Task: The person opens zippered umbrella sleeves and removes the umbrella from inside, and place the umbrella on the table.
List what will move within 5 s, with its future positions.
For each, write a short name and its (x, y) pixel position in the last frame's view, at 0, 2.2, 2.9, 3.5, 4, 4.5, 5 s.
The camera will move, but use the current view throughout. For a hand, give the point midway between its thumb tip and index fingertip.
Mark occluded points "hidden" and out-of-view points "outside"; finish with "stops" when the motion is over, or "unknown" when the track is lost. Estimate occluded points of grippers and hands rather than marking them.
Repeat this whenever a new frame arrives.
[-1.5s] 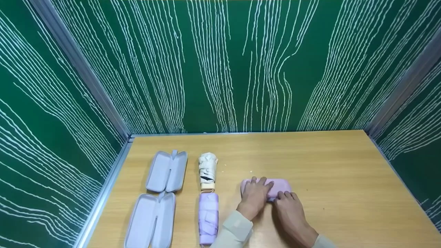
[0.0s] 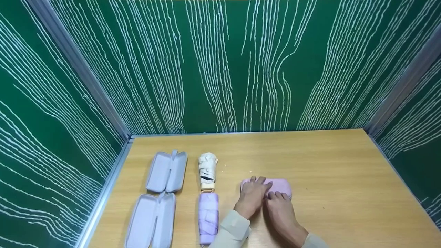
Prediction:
right hand: (277, 198) (283, 200) (290, 188) (286, 189) (285, 189) (285, 191) (285, 195)

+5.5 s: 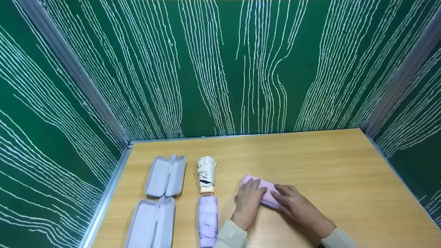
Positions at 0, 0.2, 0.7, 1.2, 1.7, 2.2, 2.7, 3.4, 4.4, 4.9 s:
right hand: (283, 197) (282, 198) (281, 197) (280, 198) (278, 200) (278, 202) (276, 201) (272, 203) (268, 203) (268, 203)

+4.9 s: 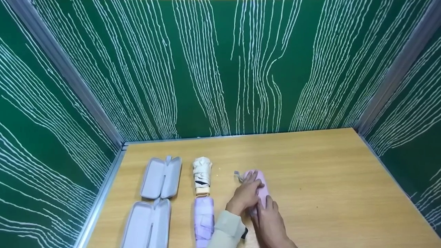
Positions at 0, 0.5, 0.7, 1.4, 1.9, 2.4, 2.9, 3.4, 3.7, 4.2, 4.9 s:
left hand: (269, 189) (274, 189) (276, 190) (272, 189) (270, 187) (261, 183) (254, 183) (251, 183) (250, 183) (248, 187) (245, 190)
right hand: (264, 203) (280, 199) (282, 197) (279, 197) (277, 196) (276, 197) (275, 196) (274, 196) (275, 196) (281, 194) (283, 193)

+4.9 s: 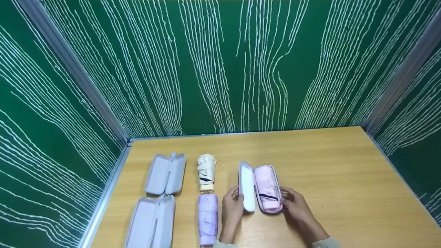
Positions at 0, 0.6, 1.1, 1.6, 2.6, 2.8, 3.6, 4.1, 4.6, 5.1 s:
right hand: (288, 192) (288, 192) (289, 191) (280, 190) (274, 191) (275, 190) (275, 186) stops

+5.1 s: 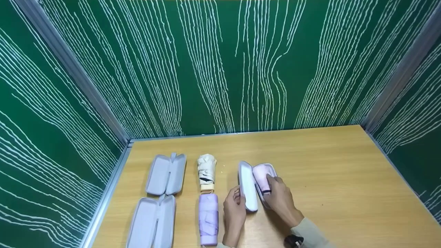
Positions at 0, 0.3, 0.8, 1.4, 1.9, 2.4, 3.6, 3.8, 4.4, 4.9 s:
pink zippered umbrella case: (258, 187) (259, 187) (259, 187) (254, 185) (253, 182) (253, 179) (252, 170) (253, 170) (255, 169) (256, 168)
pink folded umbrella: (266, 185) (266, 184) (267, 182) (274, 178) (281, 174) (287, 173) (287, 173) (287, 172) stops
left hand: (250, 189) (251, 190) (251, 190) (246, 188) (244, 186) (244, 180) (244, 172) (245, 172) (248, 170) (248, 168)
right hand: (277, 183) (276, 184) (274, 182) (280, 180) (288, 177) (295, 175) (294, 172) (295, 170) stops

